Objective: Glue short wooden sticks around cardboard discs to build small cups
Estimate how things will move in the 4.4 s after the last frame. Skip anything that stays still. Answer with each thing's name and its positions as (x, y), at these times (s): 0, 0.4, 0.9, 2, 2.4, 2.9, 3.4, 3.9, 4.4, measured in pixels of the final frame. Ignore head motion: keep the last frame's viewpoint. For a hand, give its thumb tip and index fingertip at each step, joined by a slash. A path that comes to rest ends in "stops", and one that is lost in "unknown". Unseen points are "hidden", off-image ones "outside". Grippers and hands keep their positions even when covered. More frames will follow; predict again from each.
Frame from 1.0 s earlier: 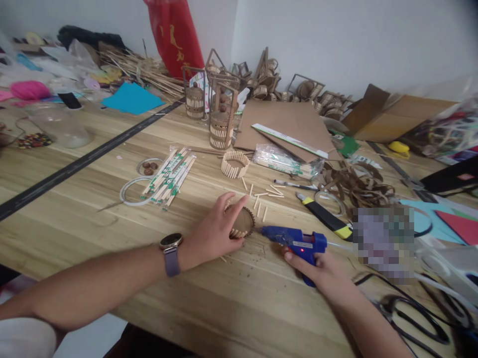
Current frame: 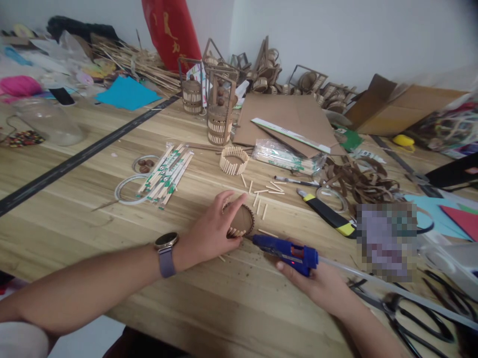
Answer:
blue hot glue gun: (290, 254) (289, 253) (288, 254) (287, 254) (287, 255) (308, 230) (298, 216) stops
short wooden stick: (265, 233) (265, 233) (265, 233) (265, 233) (265, 233) (265, 233) (265, 233) (263, 228) (248, 237)
right hand: (276, 261)/(272, 254) (276, 262)/(273, 252) (276, 263)/(273, 252) (275, 262)/(272, 252) (275, 261)/(271, 253) (294, 233)/(296, 243) (288, 232)/(284, 224) (270, 232)/(261, 223) (252, 238)/(248, 241)

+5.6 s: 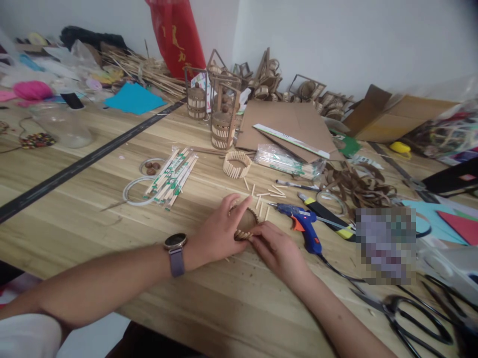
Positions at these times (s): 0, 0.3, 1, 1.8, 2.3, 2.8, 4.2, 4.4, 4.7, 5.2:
blue hot glue gun: (301, 219) (301, 219) (301, 218) (304, 227) (303, 244) (296, 252) (292, 253) (292, 253) (292, 253) (309, 219)
right hand: (252, 236)/(247, 241) (252, 236)/(247, 241) (303, 227)/(309, 235) (291, 241)/(296, 243) (285, 252)/(284, 254) (281, 260)/(279, 255) (279, 261)/(277, 254) (279, 259)/(277, 254) (277, 257)/(275, 251) (310, 226)/(305, 228)

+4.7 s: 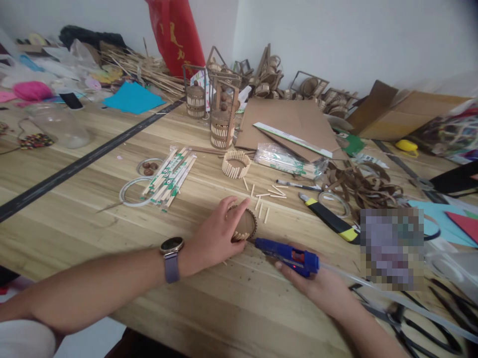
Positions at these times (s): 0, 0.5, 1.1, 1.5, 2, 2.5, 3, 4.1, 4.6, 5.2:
blue hot glue gun: (291, 257) (310, 221) (304, 214) (304, 214) (304, 214) (304, 214) (304, 214) (304, 214) (305, 216) (326, 206)
short wooden stick: (267, 215) (267, 215) (267, 215) (265, 220) (259, 239) (250, 239) (250, 238) hidden hidden hidden
short wooden stick: (225, 263) (225, 263) (225, 263) (225, 263) (225, 263) (225, 263) (225, 263) (230, 264) (251, 259) (251, 259)
right hand: (276, 260)/(275, 254) (311, 228)/(305, 230) (277, 231)/(261, 221) (272, 228)/(266, 220) (264, 237)/(260, 240) (257, 239)/(252, 240) (255, 238)/(249, 240) (245, 262)/(241, 272) (302, 225)/(310, 234) (314, 225)/(320, 223)

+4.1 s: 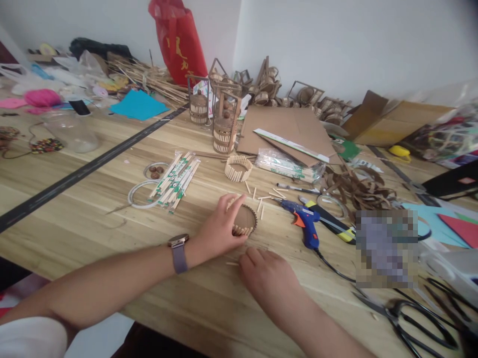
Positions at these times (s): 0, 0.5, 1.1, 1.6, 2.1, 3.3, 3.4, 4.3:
blue hot glue gun: (304, 216) (305, 217) (324, 207) (306, 238) (296, 249) (291, 251) stops
short wooden stick: (235, 264) (255, 259) stops
left hand: (241, 234)/(248, 196) (246, 244)/(251, 197) (242, 235)/(250, 196) stops
right hand: (249, 262)/(245, 272) (302, 226)/(310, 235) (314, 226)/(319, 224) (287, 245)/(284, 243) (282, 255)/(280, 254) (276, 255)/(277, 260) stops

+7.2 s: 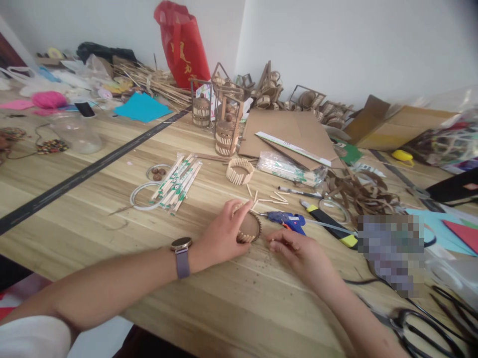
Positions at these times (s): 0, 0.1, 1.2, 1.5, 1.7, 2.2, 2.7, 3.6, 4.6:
blue hot glue gun: (291, 222) (291, 222) (291, 222) (291, 222) (291, 222) (291, 222) (291, 222) (297, 220) (298, 247)
short wooden stick: (273, 244) (274, 242) (254, 239) (254, 239) (253, 239) (254, 240) hidden hidden hidden
right hand: (273, 241)/(269, 247) (274, 240)/(272, 247) (258, 239)/(250, 239) (258, 239)/(251, 239) (258, 239)/(252, 240) (257, 239)/(252, 241) (271, 234)/(267, 225) (297, 235)/(301, 233) (283, 254)/(274, 247)

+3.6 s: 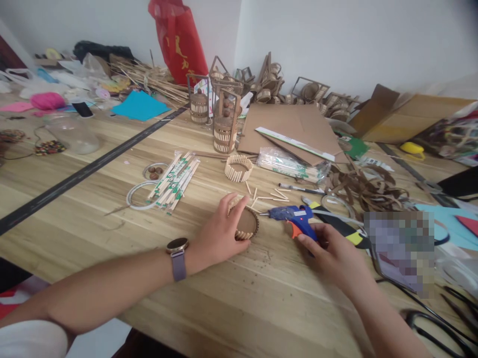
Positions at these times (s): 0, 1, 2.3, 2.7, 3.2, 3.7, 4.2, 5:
blue hot glue gun: (297, 218) (298, 247) (290, 250) (290, 251) (290, 250) (313, 229) (298, 211) (298, 215)
short wooden stick: (256, 211) (256, 211) (256, 211) (256, 211) (256, 211) (256, 211) (256, 211) (262, 227)
right hand: (298, 234)/(302, 232) (282, 254)/(274, 246) (277, 257)/(274, 256) (277, 256)/(273, 256) (276, 255)/(270, 253) (297, 229)/(302, 244) (297, 224)/(292, 222) (263, 229)/(259, 231)

